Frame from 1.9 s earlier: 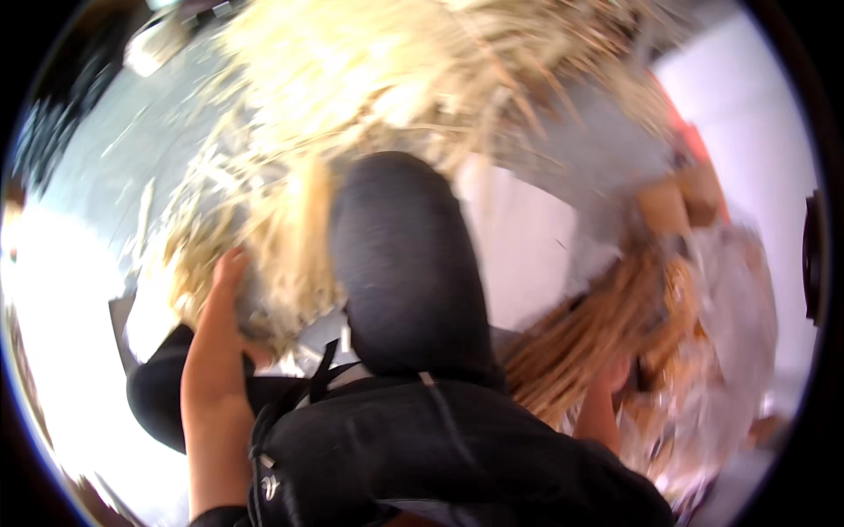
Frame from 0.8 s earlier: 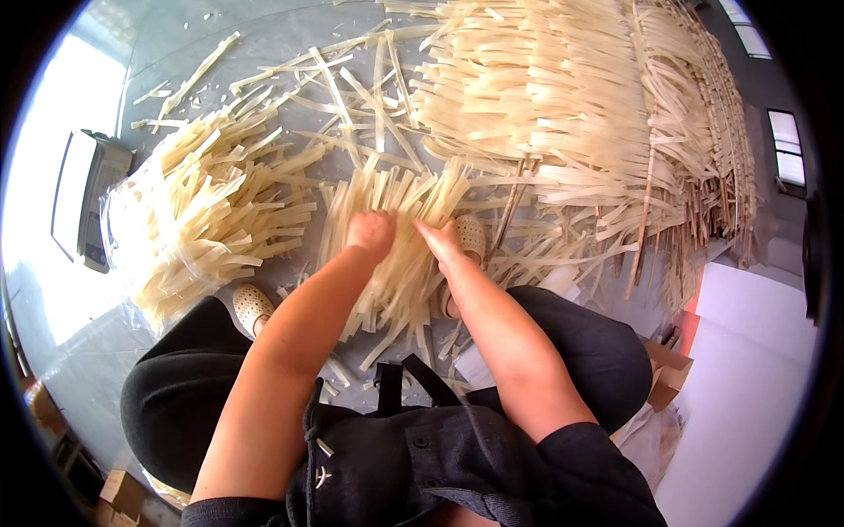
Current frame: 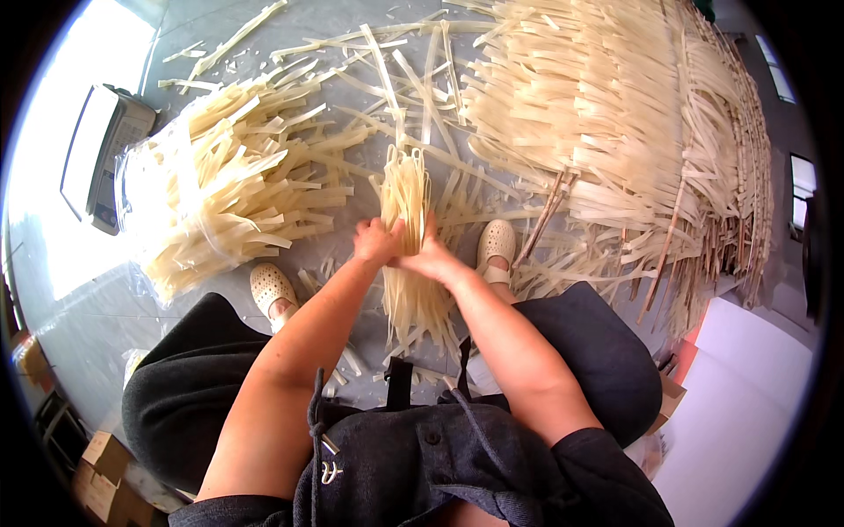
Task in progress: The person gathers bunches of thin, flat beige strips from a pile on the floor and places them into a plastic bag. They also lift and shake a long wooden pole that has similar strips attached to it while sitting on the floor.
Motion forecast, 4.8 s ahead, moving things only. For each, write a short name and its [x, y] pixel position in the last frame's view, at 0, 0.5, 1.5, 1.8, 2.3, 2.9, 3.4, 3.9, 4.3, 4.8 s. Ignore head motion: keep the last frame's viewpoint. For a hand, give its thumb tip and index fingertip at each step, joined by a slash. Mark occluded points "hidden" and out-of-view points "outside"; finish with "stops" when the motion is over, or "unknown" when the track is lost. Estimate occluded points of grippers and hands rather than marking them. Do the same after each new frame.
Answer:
large bunch of beige strips: [411, 244] [407, 232] [228, 145] [228, 186] [228, 203] [229, 189] hidden hidden hidden hidden
small bunch of beige strips: hidden hidden hidden hidden hidden hidden [399, 112] [404, 107] [374, 161] [455, 252]
clear plastic bag of beige strips: [224, 182] [224, 182] [198, 196] [169, 203] [189, 204] [197, 199] [223, 193] stops
left hand: [405, 220]/[379, 223] [404, 209]/[387, 217] [183, 173]/[188, 170] [156, 190]/[161, 175] [183, 198]/[186, 189] [200, 198]/[197, 186] [207, 212]/[202, 197] [205, 210]/[201, 195] [207, 206]/[203, 189] [206, 205]/[203, 188]
right hand: [393, 258]/[431, 207] [387, 235]/[431, 212] [275, 162]/[250, 91] [287, 176]/[233, 145] [228, 239]/[205, 227] [231, 182]/[234, 131] [394, 92]/[437, 68] [393, 130]/[392, 136] [364, 182]/[377, 177] [443, 257]/[458, 255]

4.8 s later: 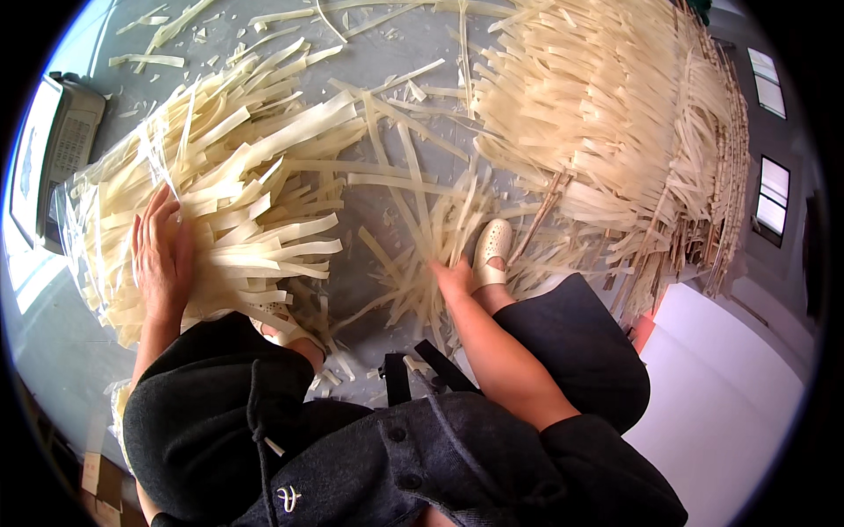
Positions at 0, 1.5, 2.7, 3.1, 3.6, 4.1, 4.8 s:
small bunch of beige strips: [446, 246] [456, 123] [473, 184] [421, 149] [412, 81] [384, 101] [393, 14]
right hand: [436, 254]/[450, 251] [450, 139]/[462, 130] [458, 177]/[464, 175] [404, 152]/[426, 151] [407, 83]/[411, 53] [392, 115]/[401, 89] [388, 21]/[390, 2]

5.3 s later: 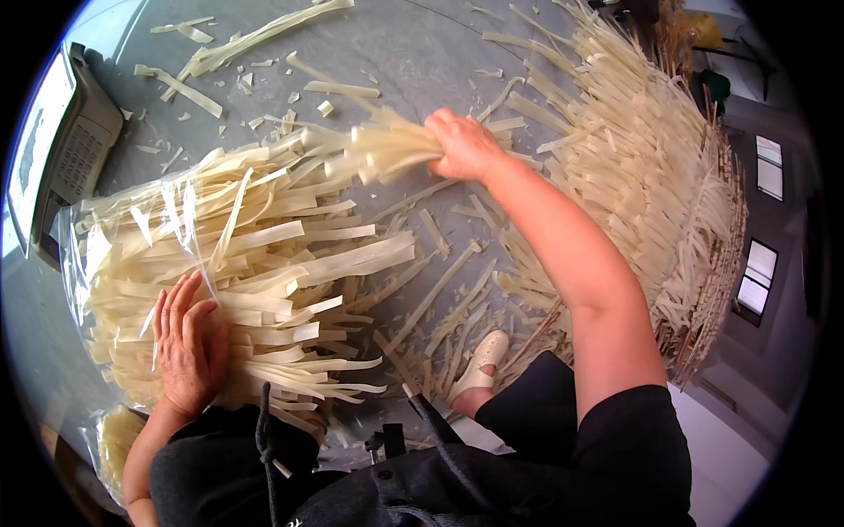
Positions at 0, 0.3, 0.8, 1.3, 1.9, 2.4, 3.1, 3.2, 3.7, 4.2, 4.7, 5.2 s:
small bunch of beige strips: [415, 145] [419, 195] [605, 307] [462, 513] [512, 508] [500, 509] outside [400, 472] [248, 335] [183, 309] [172, 283] hidden
clear plastic bag of beige strips: [218, 274] [218, 274] [218, 274] [218, 274] [218, 274] [218, 274] [218, 274] [218, 274] [180, 319] [168, 328] [170, 325] [194, 292]
left hand: [209, 326]/[208, 304] [210, 327]/[206, 306] [298, 457]/[264, 391] [496, 503]/[500, 479] [535, 511]/[535, 486] [527, 505]/[522, 494] outside/[490, 520] [296, 467]/[248, 340] [137, 322]/[144, 305] [165, 344]/[164, 317] [181, 329]/[170, 301] [76, 338]/[87, 307]
right hand: [437, 167]/[430, 132] [443, 204]/[438, 180] [587, 319]/[602, 271] outside/[492, 496] [706, 480]/[705, 467] outside/[661, 479] outside [401, 491]/[398, 441] [330, 356]/[270, 280] [211, 304]/[148, 244] [200, 280]/[180, 220] [270, 209]/[291, 159]

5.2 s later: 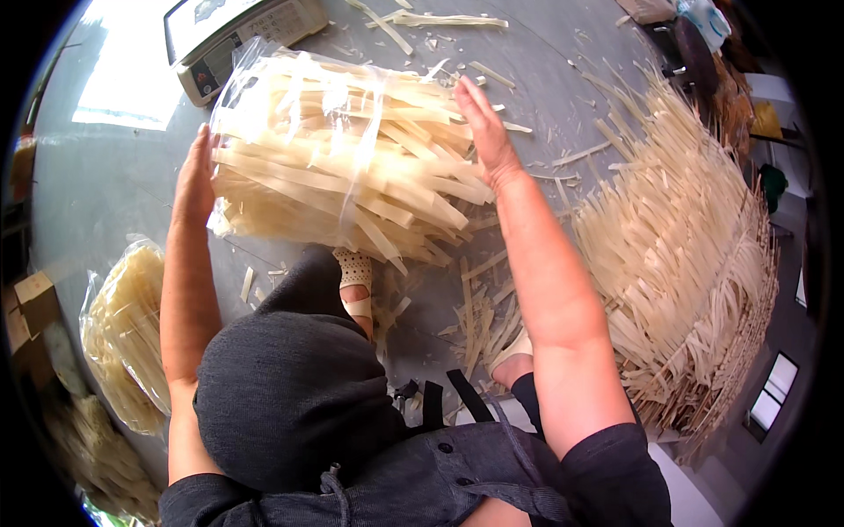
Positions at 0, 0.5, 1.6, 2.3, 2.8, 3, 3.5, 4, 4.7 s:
clear plastic bag of beige strips: [343, 152] [352, 149] [464, 207] stops
long wooden pole draped with beige strips: [712, 270] [712, 270] [712, 270] [705, 387] [708, 409] [706, 419] [631, 318] [556, 324] [539, 319]
left hand: [199, 132]/[213, 130] [206, 143]/[210, 138] [304, 84]/[334, 8] [480, 327]/[484, 315] [529, 303]/[532, 296] [666, 251]/[663, 233] unknown
right hand: [470, 92]/[469, 89] [495, 107]/[473, 113] [630, 380]/[638, 365] [619, 385]/[621, 385] [608, 418]/[606, 425] [580, 459]/[580, 466] [572, 496]/[580, 494] [587, 438]/[597, 429] [588, 417]/[611, 402]

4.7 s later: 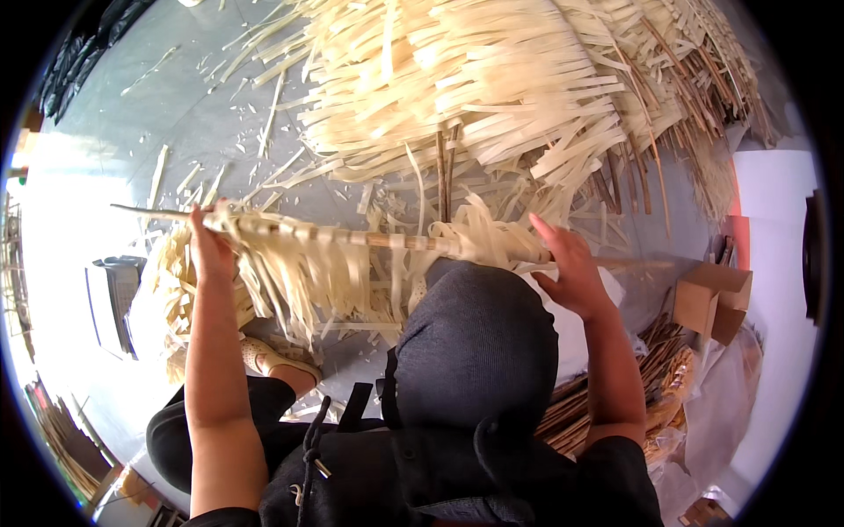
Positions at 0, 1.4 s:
long wooden pole draped with beige strips: [389, 241] [344, 229]
left hand: [195, 206]/[218, 206] [184, 224]/[204, 199]
right hand: [546, 265]/[545, 223] [574, 227]/[559, 205]

